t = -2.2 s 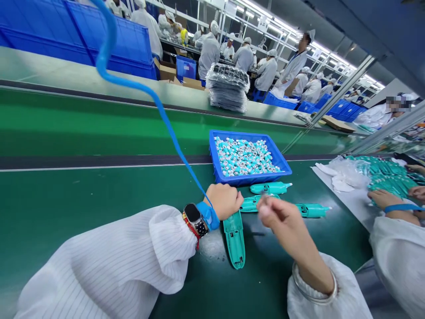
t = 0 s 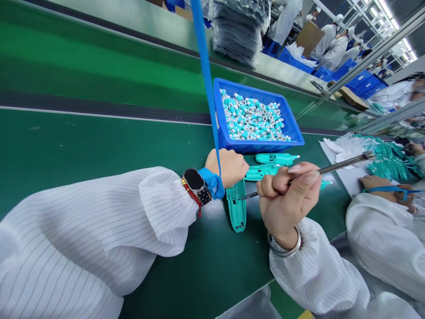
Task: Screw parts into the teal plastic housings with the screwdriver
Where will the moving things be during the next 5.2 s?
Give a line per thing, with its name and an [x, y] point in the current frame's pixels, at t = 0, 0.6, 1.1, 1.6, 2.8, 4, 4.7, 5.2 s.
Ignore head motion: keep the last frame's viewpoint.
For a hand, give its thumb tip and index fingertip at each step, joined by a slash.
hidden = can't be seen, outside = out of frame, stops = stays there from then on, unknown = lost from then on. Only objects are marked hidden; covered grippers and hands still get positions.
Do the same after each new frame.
metal screwdriver: [304, 176] [302, 181] [332, 234] [313, 224] hidden [261, 182] [260, 182] [306, 193]
teal plastic housing: [236, 201] [235, 200] [233, 195] [233, 194] [221, 171] [237, 205] [238, 199] [313, 190]
left hand: [243, 160]/[233, 168] [243, 160]/[233, 167] [243, 158]/[232, 164] [243, 158]/[232, 163] [237, 149]/[230, 154] [260, 221]/[249, 222] [260, 209]/[250, 211] [213, 193]/[209, 193]
right hand: [314, 171]/[294, 177] [299, 180]/[281, 187] [328, 226]/[305, 227] [308, 223]/[287, 225] [249, 114]/[247, 112] [258, 196]/[256, 200] [256, 193]/[249, 191] [306, 180]/[299, 174]

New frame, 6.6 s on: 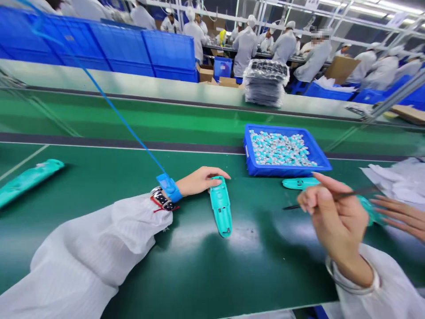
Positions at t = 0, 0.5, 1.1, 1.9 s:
metal screwdriver: [332, 198] [304, 198] [306, 231] [282, 219]
teal plastic housing: [220, 206] [240, 220] [237, 229] [235, 234]
left hand: [224, 182]/[229, 179] [260, 189]/[252, 194] [267, 202]/[260, 206] [266, 208]/[258, 212]
right hand: [325, 195]/[324, 177] [322, 178]/[303, 209] [306, 223]/[293, 246] [273, 218]/[273, 239]

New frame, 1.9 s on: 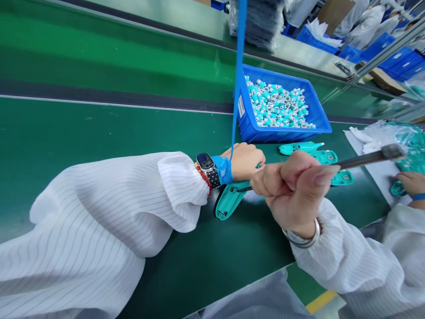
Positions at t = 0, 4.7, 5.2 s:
metal screwdriver: [325, 170] [308, 181] [305, 195]
right hand: [326, 169]/[298, 195] [317, 164]/[297, 200] [298, 193]/[287, 218]

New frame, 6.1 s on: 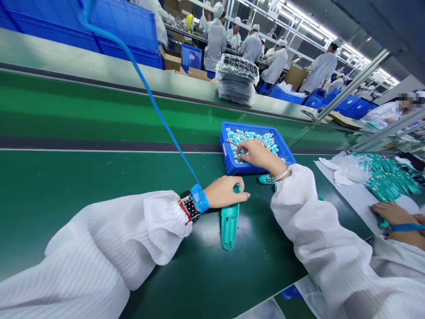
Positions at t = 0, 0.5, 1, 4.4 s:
metal screwdriver: [239, 147] [297, 172] [301, 220] [297, 215]
teal plastic housing: [230, 218] [247, 224] [261, 240] hidden
small white and teal part: hidden [277, 177] [275, 233] hidden
left hand: [249, 196]/[241, 195] [267, 201]/[256, 186] [287, 267]/[282, 212] [170, 181]/[166, 183]
right hand: [240, 156]/[238, 155] [274, 174]/[273, 172] [276, 236]/[283, 231] [316, 189]/[307, 188]

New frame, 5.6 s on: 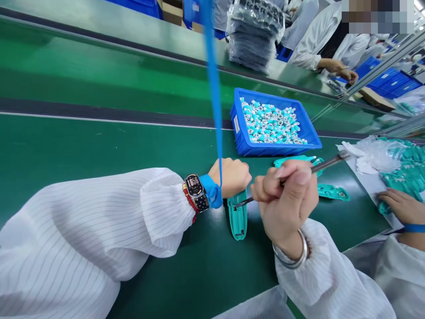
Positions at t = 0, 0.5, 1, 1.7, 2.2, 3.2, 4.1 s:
metal screwdriver: [296, 178] [313, 180] [305, 177] [333, 223] [318, 238] [305, 215] [257, 126]
teal plastic housing: [237, 210] [239, 213] [239, 213] [237, 206] [239, 204] [238, 193] [221, 186]
left hand: [248, 176]/[239, 179] [248, 173]/[240, 177] [249, 173]/[240, 178] [248, 171]/[238, 176] [249, 172]/[239, 176] [254, 175]/[239, 179] [240, 161]/[232, 169]
right hand: [303, 173]/[281, 185] [326, 168]/[305, 182] [321, 162]/[301, 177] [343, 208]/[320, 225] [333, 231]/[306, 242] [305, 211]/[286, 221] [253, 138]/[255, 134]

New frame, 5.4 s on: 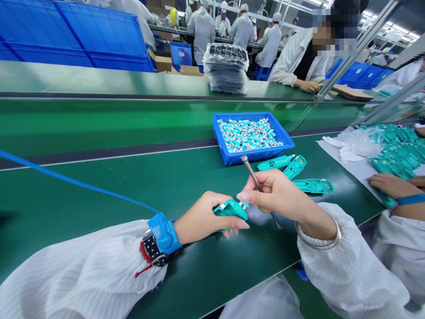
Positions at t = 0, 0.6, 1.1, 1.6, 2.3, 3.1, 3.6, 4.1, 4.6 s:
metal screwdriver: [260, 191] [260, 203] [295, 196] [287, 190] [263, 175] [252, 176] [260, 184] [269, 177] [266, 186]
teal plastic housing: [230, 211] [231, 231] [265, 195] stops
teal plastic housing: hidden hidden outside [22, 227] [223, 213] [222, 216] stops
small white and teal part: [243, 203] [242, 215] hidden hidden hidden hidden hidden hidden hidden
left hand: [249, 227]/[239, 227] [258, 237]/[240, 247] [134, 206]/[136, 193] [81, 194]/[70, 178] [233, 183]/[229, 185] [237, 183]/[231, 186] [235, 182]/[231, 190] stops
right hand: [236, 202]/[247, 201] [237, 216]/[244, 214] [282, 184]/[279, 189] unknown

